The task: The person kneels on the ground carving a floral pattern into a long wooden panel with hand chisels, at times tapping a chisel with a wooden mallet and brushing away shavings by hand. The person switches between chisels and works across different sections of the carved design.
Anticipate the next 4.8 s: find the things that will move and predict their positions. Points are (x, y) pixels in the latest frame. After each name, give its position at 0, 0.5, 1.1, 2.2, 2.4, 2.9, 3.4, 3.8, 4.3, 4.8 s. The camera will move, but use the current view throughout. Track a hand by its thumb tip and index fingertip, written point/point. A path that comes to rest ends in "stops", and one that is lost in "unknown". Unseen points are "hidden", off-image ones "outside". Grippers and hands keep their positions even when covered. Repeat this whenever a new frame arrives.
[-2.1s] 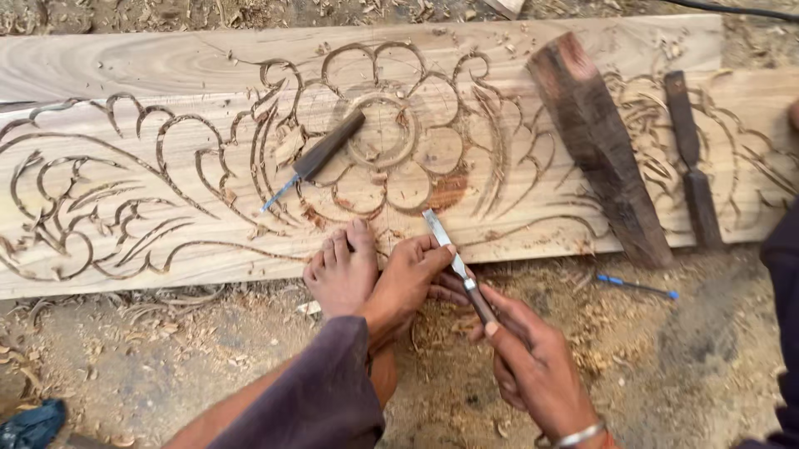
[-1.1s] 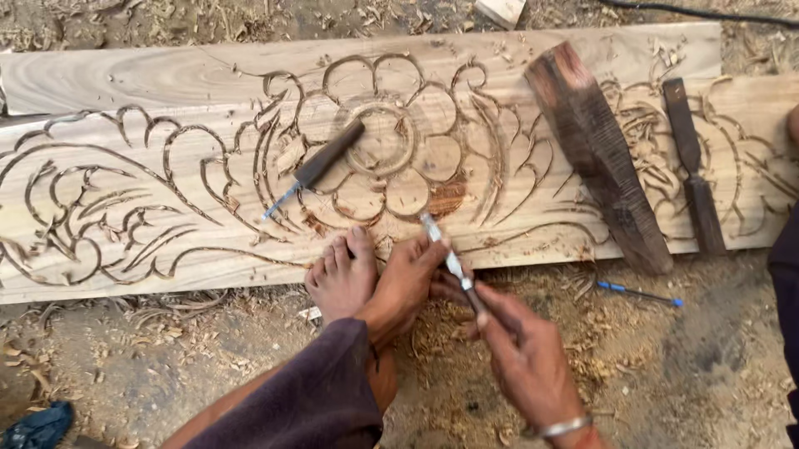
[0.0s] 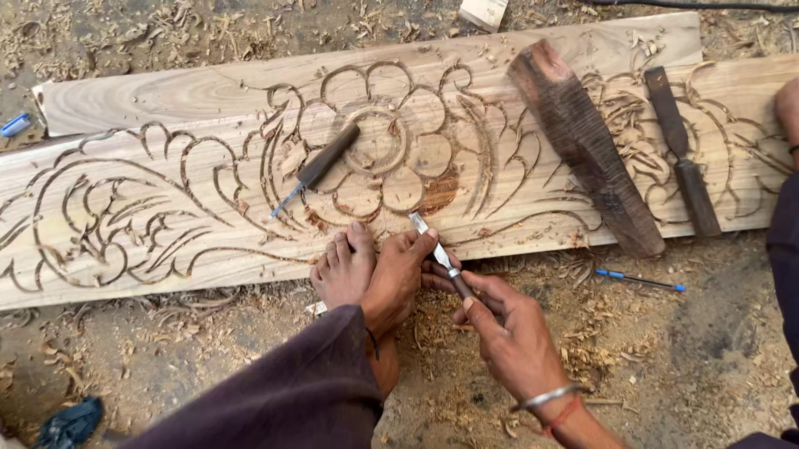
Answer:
flat steel chisel with dark wooden handle: (452, 272) (454, 276) (446, 285) (400, 288) (400, 297) (413, 295) (412, 295) (415, 300) stops
left hand: (432, 230)/(440, 246) (423, 234)/(439, 245) (434, 250)/(451, 260) (416, 245)/(431, 258) (408, 255)/(426, 266) (423, 252)/(439, 260) (423, 250)/(439, 263) (433, 238)/(444, 251) (432, 246)/(443, 262) (431, 243)/(441, 268)
right hand: (467, 303)/(460, 274) (472, 304)/(463, 283) (449, 320)/(455, 283) (385, 306)/(400, 283) (386, 321)/(401, 291) (399, 322)/(419, 287) (394, 323)/(414, 290) (399, 314)/(422, 283) (409, 324)/(426, 292) (403, 316)/(419, 286)

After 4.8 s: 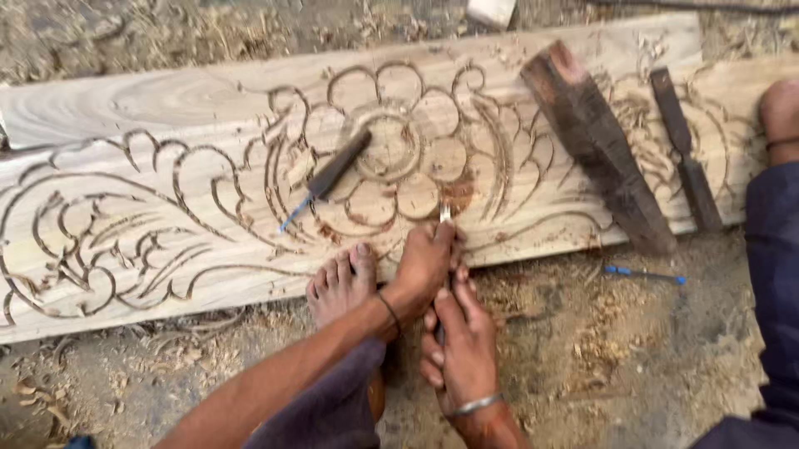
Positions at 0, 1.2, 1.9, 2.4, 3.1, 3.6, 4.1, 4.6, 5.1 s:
flat steel chisel with dark wooden handle: (444, 279) (452, 273) (435, 293) (428, 297) (427, 296) (476, 287) (489, 279) (500, 265) (511, 256)
left hand: (451, 228)/(461, 253) (454, 218)/(467, 241) (444, 261)/(462, 275) (436, 265)/(456, 279) (438, 266)/(455, 281) (463, 252)/(474, 271) (469, 240)/(485, 256) (470, 233)/(488, 247) (452, 246)/(469, 254)
right hand: (439, 300)/(445, 271) (449, 286)/(464, 260) (437, 313)/(428, 323) (427, 313)/(413, 330) (427, 316)/(415, 336) (490, 326)/(490, 281) (514, 316)/(509, 283) (523, 293)/(514, 269) (531, 291)/(527, 257)

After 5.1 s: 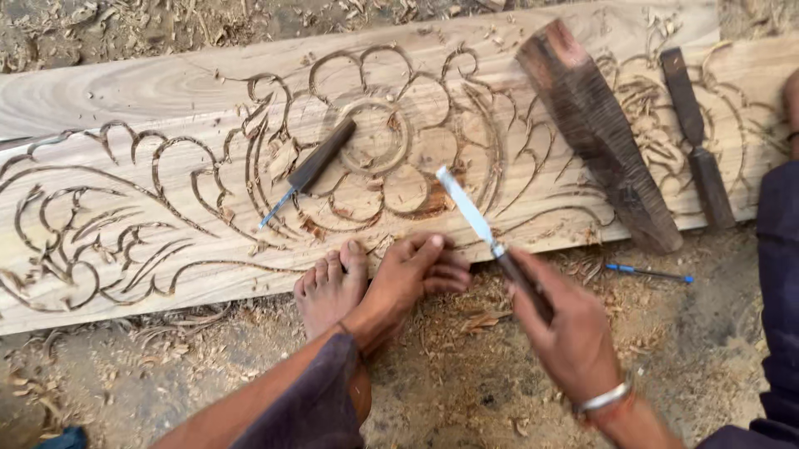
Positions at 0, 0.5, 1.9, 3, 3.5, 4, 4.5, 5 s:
flat steel chisel with dark wooden handle: (496, 248) (462, 279) (406, 293) (408, 288) (410, 283) (412, 287) (409, 285) (415, 288)
left hand: (436, 237)/(455, 245) (459, 252)/(465, 273) (414, 263)/(438, 282) (425, 261)/(434, 287) (429, 246)/(435, 274) (414, 269)/(435, 284) (417, 263)/(426, 291) (425, 264)/(432, 289)
right hand: (516, 286)/(512, 250) (475, 323)/(471, 287) (404, 309)/(389, 321) (399, 312)/(384, 322) (401, 300)/(389, 320) (407, 310)/(386, 333) (401, 306)/(381, 332) (410, 310)/(395, 324)

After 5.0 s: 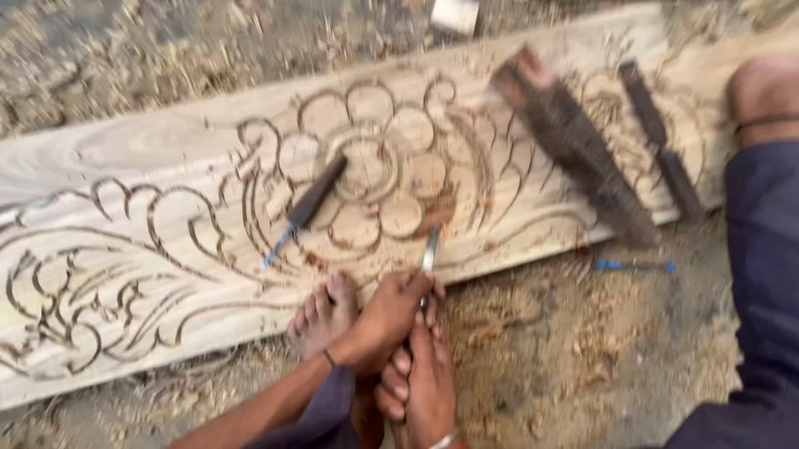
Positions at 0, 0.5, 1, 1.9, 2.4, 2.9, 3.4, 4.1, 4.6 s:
flat steel chisel with dark wooden handle: (422, 302) (429, 287) (420, 298) (431, 303) (435, 309) (432, 305) (436, 296) (436, 301) (438, 302)
left hand: (428, 278)/(437, 301) (434, 270)/(438, 296) (431, 275)/(436, 301) (438, 274)/(448, 297) (441, 278)/(452, 302) (438, 268)/(449, 292) (439, 266)/(450, 288) (443, 269)/(452, 289) (444, 262)/(454, 284)
right hand: (421, 324)/(407, 339) (423, 312)/(410, 334) (416, 316)/(398, 338) (430, 318)/(413, 346) (437, 331)/(429, 355) (434, 313)/(426, 348) (438, 315)/(430, 347) (439, 317)/(432, 350) (438, 317)/(431, 315)

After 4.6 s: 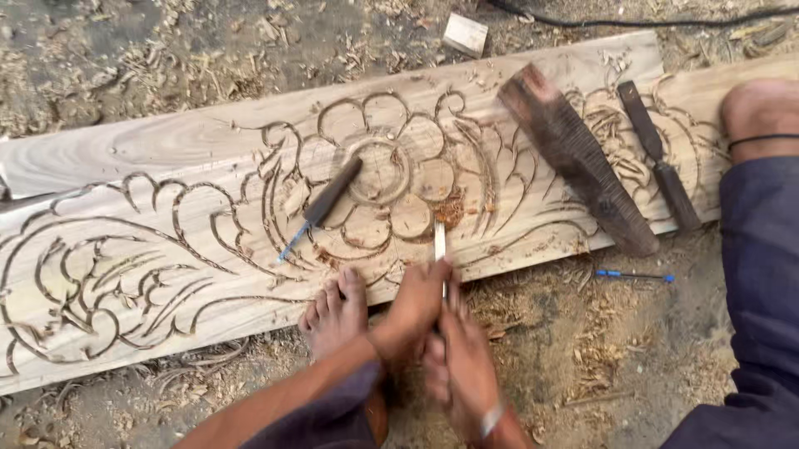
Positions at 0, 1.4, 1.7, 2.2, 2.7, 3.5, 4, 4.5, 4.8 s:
flat steel chisel with dark wooden handle: (443, 294) (448, 292) (447, 291) (449, 295) (451, 279) (449, 276) (458, 300) stops
left hand: (449, 257)/(458, 278) (450, 263)/(458, 283) (451, 263)/(459, 287) (454, 255)/(462, 279) (457, 251)/(464, 271) (452, 245)/(459, 265) (459, 264)/(472, 289) (459, 254)/(473, 275) (458, 252)/(473, 273)
right hand: (443, 307)/(436, 305) (454, 304)/(450, 311) (449, 311)/(447, 299) (451, 308)/(446, 305) (453, 291)/(454, 306) (451, 285)/(448, 307) (464, 335)/(465, 299) (470, 341)/(467, 315) (467, 333)/(468, 308)

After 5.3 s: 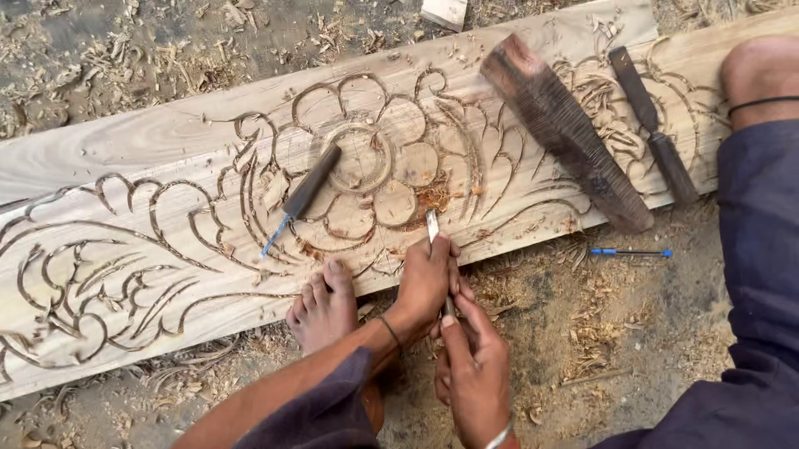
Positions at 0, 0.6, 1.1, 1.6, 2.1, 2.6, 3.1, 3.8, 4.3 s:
flat steel chisel with dark wooden handle: (446, 286) (448, 277) (460, 278) (516, 257) (449, 282) (448, 275) (443, 282) (443, 271) (434, 281)
left hand: (443, 228)/(457, 248) (448, 213)/(458, 240) (453, 233)/(470, 253) (464, 236)/(459, 222) (449, 257)/(464, 275) (445, 251)/(461, 269) (441, 253)/(456, 271) (448, 240)/(459, 259) (443, 246)/(456, 270)
right hand: (444, 313)/(453, 281) (448, 300)/(453, 274) (477, 312)/(473, 287) (524, 306)/(523, 275) (451, 317)/(461, 283) (446, 310)/(451, 273) (440, 317)/(446, 281) (434, 302)/(443, 275) (429, 309)/(434, 282)

